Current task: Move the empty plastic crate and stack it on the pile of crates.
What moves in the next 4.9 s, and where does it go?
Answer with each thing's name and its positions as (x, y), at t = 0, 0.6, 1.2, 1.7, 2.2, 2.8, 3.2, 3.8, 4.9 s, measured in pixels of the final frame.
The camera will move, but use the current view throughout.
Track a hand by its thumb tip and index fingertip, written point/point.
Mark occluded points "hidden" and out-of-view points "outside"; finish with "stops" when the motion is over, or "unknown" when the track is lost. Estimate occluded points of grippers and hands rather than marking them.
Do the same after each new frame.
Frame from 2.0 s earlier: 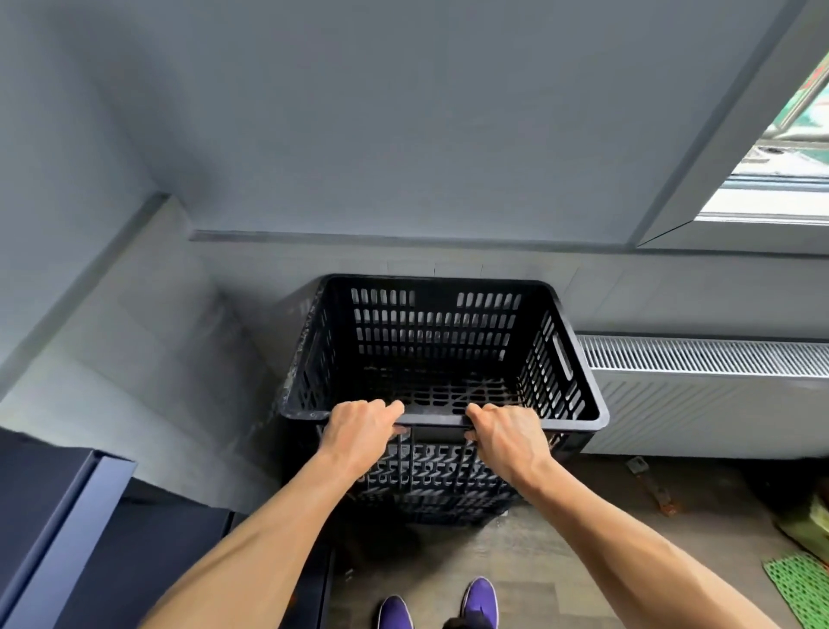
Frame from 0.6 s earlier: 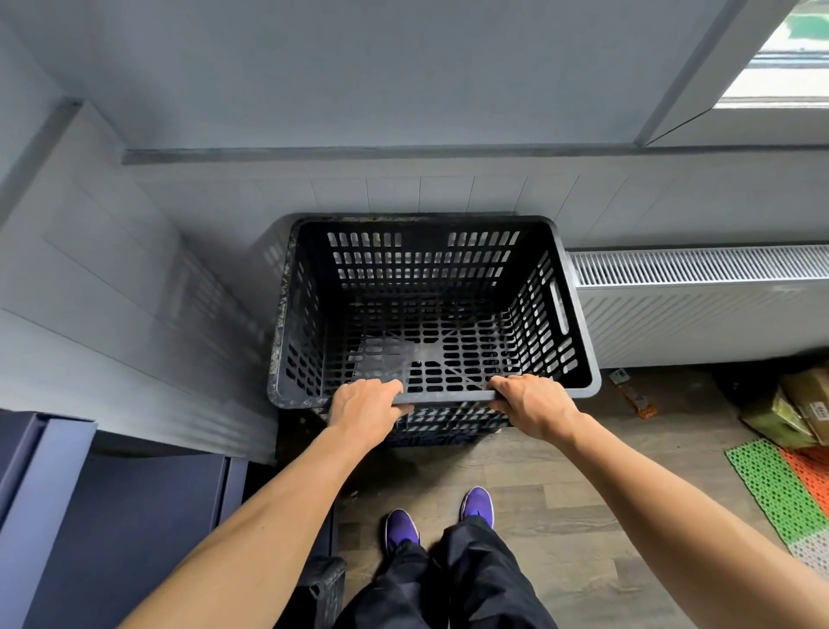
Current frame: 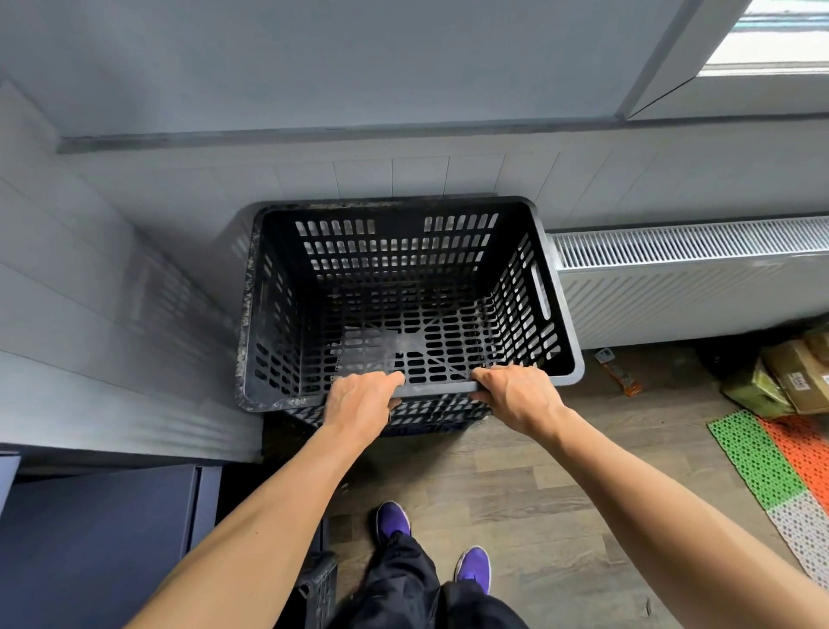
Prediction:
black plastic crate with rounded grey rim: (407, 311) (408, 312) (408, 319) (422, 342) (430, 349) (423, 338) (411, 323) (406, 316) (398, 275)
left hand: (379, 396)/(394, 386) (374, 401)/(397, 395) (419, 402)/(422, 377) (462, 429)/(460, 390) (453, 457)/(446, 413) (395, 442)/(382, 388) (383, 410)/(376, 381) (386, 394)/(378, 377) outside/(313, 609)
right hand: (468, 386)/(480, 382) (471, 392)/(486, 387) (518, 399)/(505, 381) (563, 406)/(540, 382) (537, 418)/(512, 386) (482, 420)/(456, 373) (442, 410)/(439, 367) (437, 395)/(445, 378) (384, 608)/(364, 554)

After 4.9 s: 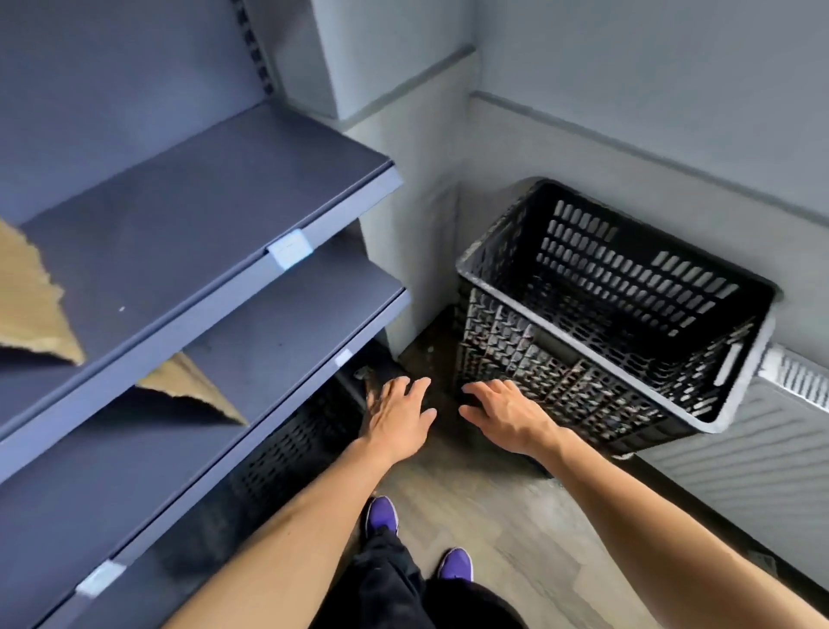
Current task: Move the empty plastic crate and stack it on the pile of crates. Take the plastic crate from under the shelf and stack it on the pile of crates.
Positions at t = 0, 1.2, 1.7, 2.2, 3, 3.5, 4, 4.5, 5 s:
black plastic crate with oval emblem and corner posts: (295, 447) (295, 447) (295, 447) (289, 457) (297, 480) (296, 498) (336, 548) (421, 617) (485, 616)
left hand: (432, 406)/(425, 375) (287, 561)/(281, 528) (301, 548)/(292, 518) (311, 518)/(301, 492) (304, 558)/(311, 530) (289, 574)/(297, 554) (321, 587)/(311, 577) outside outside/(427, 621)
right hand: (461, 405)/(466, 382) (301, 544)/(306, 515) (327, 527)/(327, 505) (321, 501)/(313, 477) (357, 515)/(342, 507) (345, 535)/(340, 529) (361, 573)/(382, 558) outside outside

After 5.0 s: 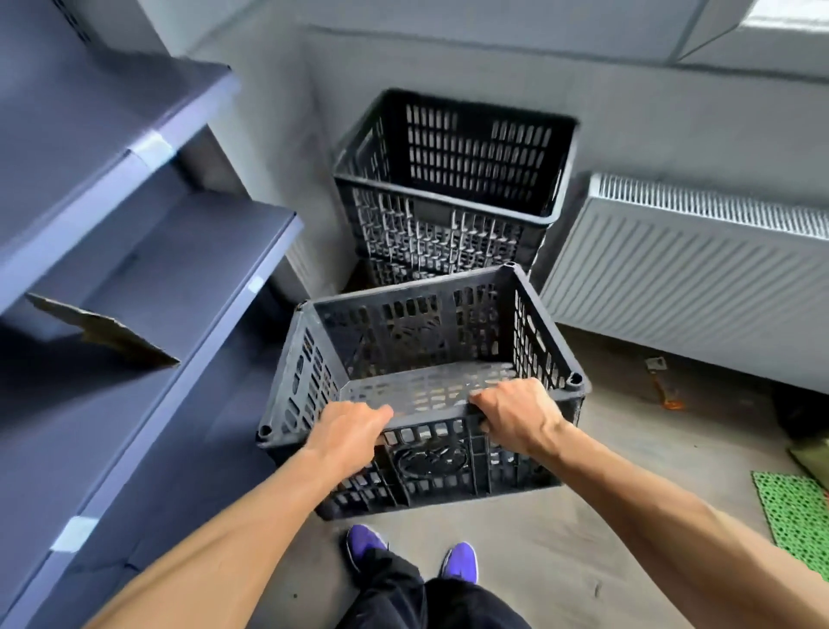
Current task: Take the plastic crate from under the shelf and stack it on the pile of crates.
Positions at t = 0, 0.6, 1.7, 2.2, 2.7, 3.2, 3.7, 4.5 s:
black plastic crate with oval emblem and corner posts: (421, 389) (399, 372) (433, 109) (459, 35) (433, 7) outside outside (423, 1)
left hand: (361, 422)/(380, 413) (322, 379)/(334, 371) (367, 139)/(353, 124) (398, 85)/(388, 71) (400, 51)/(392, 40) (411, 30)/(401, 21) (407, 44)/(402, 38) (407, 39)/(399, 34)
right hand: (482, 408)/(479, 405) (475, 385)/(472, 364) (518, 157)/(524, 128) (517, 82)/(524, 57) (494, 65)/(505, 47) (501, 47)/(507, 32) (500, 56)/(505, 44) (496, 61)/(501, 50)

